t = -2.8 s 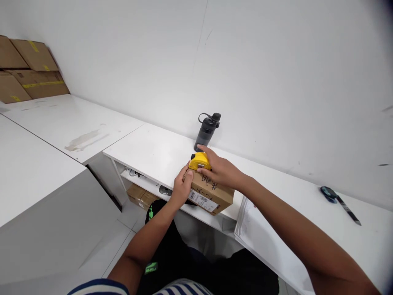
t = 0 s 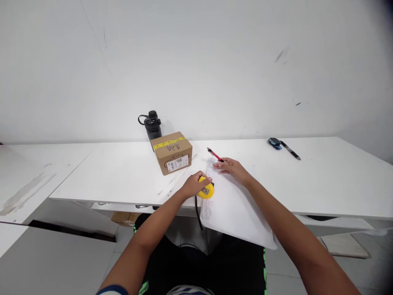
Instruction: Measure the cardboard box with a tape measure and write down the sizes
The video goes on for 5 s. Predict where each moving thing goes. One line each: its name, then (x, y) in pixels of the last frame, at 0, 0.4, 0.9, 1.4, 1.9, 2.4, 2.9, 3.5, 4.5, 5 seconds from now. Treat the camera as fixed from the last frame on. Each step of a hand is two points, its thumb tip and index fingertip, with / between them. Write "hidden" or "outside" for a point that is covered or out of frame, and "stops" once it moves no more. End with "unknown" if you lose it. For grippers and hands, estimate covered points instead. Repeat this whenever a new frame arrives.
small cardboard box with yellow tape: (172, 152) (172, 152) (172, 152) (172, 152) (172, 152) (172, 152) (172, 152) (172, 152) (172, 152) (178, 175)
yellow tape measure: (206, 188) (206, 188) (207, 188) (207, 187) (207, 188) (207, 188) (206, 188) (205, 190) (240, 206) (228, 219)
red and black pen: (216, 155) (231, 170) (230, 172) (230, 172) (231, 172) (232, 172) (232, 171) (234, 173) (210, 171) (210, 171)
left hand: (212, 180)/(206, 181) (212, 178)/(208, 181) (212, 178)/(208, 181) (212, 178)/(208, 181) (212, 178)/(208, 181) (212, 178)/(208, 181) (212, 178)/(208, 181) (211, 179)/(206, 182) (209, 179)/(204, 158) (163, 196)/(168, 163)
right hand: (218, 164)/(217, 163) (220, 163)/(220, 171) (217, 167)/(221, 175) (218, 167)/(221, 175) (219, 167)/(223, 175) (220, 167)/(223, 175) (221, 166)/(224, 174) (225, 165)/(225, 165) (236, 208)/(230, 202) (224, 225)/(221, 210)

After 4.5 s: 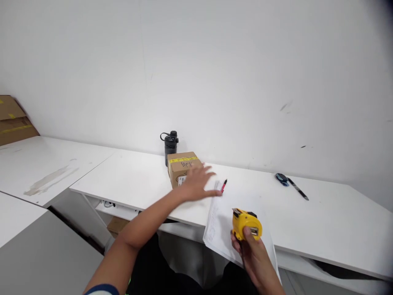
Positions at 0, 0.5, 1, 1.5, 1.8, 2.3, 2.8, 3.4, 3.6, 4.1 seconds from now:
small cardboard box with yellow tape: (183, 168) (188, 188) (195, 198) (197, 193) (194, 192) (197, 195) (197, 193) (199, 196) (198, 198) (201, 193)
yellow tape measure: (247, 225) (236, 232) (177, 173) (211, 180) (223, 184) (195, 177) (185, 170) (189, 165) (190, 168) (201, 209)
left hand: (220, 193)/(217, 175) (177, 201)/(184, 174) (177, 189)/(168, 177) (176, 189)/(171, 177) (176, 188)/(172, 176) (175, 189)/(171, 177) (179, 191)/(168, 178) (184, 169)/(186, 175) (184, 172)/(189, 172) (184, 173)/(189, 173)
right hand: (243, 226)/(237, 221) (232, 235)/(228, 224) (175, 178)/(177, 170) (208, 187)/(209, 178) (221, 191)/(221, 181) (192, 184)/(193, 174) (181, 171)/(187, 164) (184, 165)/(190, 159) (185, 168)/(191, 161) (198, 208)/(206, 194)

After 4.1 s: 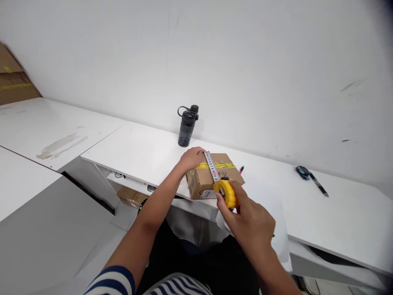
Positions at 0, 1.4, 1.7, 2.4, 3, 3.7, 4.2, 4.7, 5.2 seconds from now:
small cardboard box with yellow tape: (212, 175) (203, 171) (190, 174) (201, 183) (199, 175) (200, 183) (192, 175) (200, 166) (198, 148)
yellow tape measure: (225, 193) (236, 148) (218, 155) (197, 155) (242, 173) (192, 156) (227, 153) (226, 174) (218, 172)
left hand: (201, 153)/(206, 153) (190, 151)/(190, 144) (175, 161)/(173, 156) (188, 170)/(181, 157) (187, 167)/(183, 156) (187, 169)/(181, 157) (174, 165)/(171, 156) (191, 156)/(186, 148) (194, 139)/(184, 131)
right hand: (222, 192)/(232, 179) (228, 153)/(239, 141) (216, 161)/(218, 147) (195, 161)/(191, 144) (241, 180)/(238, 161) (191, 163)/(188, 145) (223, 161)/(230, 142) (223, 170)/(227, 169) (239, 164)/(235, 161)

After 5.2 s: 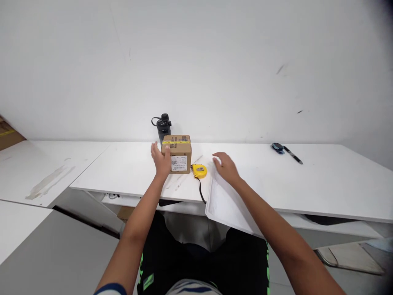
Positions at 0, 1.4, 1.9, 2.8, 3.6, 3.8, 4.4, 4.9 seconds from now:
red and black pen: hidden (234, 163) (234, 163) (234, 161) (232, 160) (234, 160) (231, 170) (209, 177)
left hand: (167, 147)/(158, 142) (221, 198)/(218, 184) (221, 198)/(218, 184) (221, 200)/(220, 188) (221, 200)/(221, 189) (221, 200)/(221, 189) (217, 207)/(218, 201) (167, 163)/(172, 167)
right hand: (215, 159)/(213, 156) (222, 166)/(222, 173) (223, 166)/(224, 173) (225, 166)/(225, 173) (227, 165)/(227, 173) (229, 162)/(227, 170) (240, 171)/(238, 164) (195, 177)/(200, 175)

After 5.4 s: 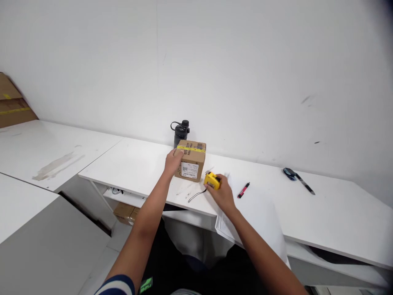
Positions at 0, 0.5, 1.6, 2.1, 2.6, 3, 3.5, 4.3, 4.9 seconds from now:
small cardboard box with yellow tape: (190, 160) (200, 175) hidden (202, 172) (197, 175) (195, 174) (196, 174) (191, 174) (192, 186)
yellow tape measure: (212, 181) (196, 151) (221, 157) (203, 142) (196, 146) (208, 163) (208, 165) (210, 156) (182, 163)
left hand: (184, 151)/(183, 149) (192, 161)/(186, 155) unknown
right hand: (208, 184)/(215, 175) (197, 158)/(191, 143) (220, 160)/(216, 147) (199, 142)/(203, 133) (193, 145)/(196, 139) (204, 163)/(207, 154) (206, 165)/(210, 156) (210, 156)/(211, 151) (182, 166)/(179, 153)

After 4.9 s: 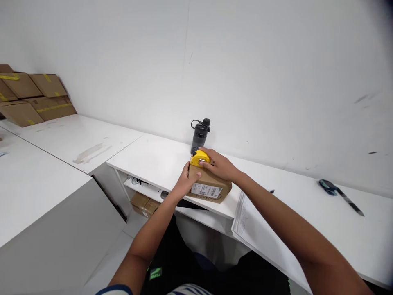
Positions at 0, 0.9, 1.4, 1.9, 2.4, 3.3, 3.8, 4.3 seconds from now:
small cardboard box with yellow tape: (209, 183) (210, 184) (209, 178) (208, 177) (210, 184) (203, 171) stops
yellow tape measure: (200, 159) (197, 160) (230, 168) (242, 167) (197, 158) (257, 209) (250, 207) (251, 204)
red and black pen: (271, 192) (271, 192) (271, 192) (271, 192) (271, 192) (271, 192) (278, 184) (279, 188)
left hand: (200, 173)/(191, 160) (197, 172)/(189, 162) (197, 172)/(191, 162) (195, 170)/(191, 161) (196, 171)/(192, 161) (267, 223)/(264, 209) (259, 210)/(252, 203) (261, 209)/(254, 203)
right hand: (201, 162)/(198, 149) (197, 162)/(191, 151) (233, 172)/(227, 159) (245, 172)/(238, 158) (197, 161)/(192, 149) (279, 191)/(271, 182) (265, 179)/(257, 183) (256, 182)/(265, 193)

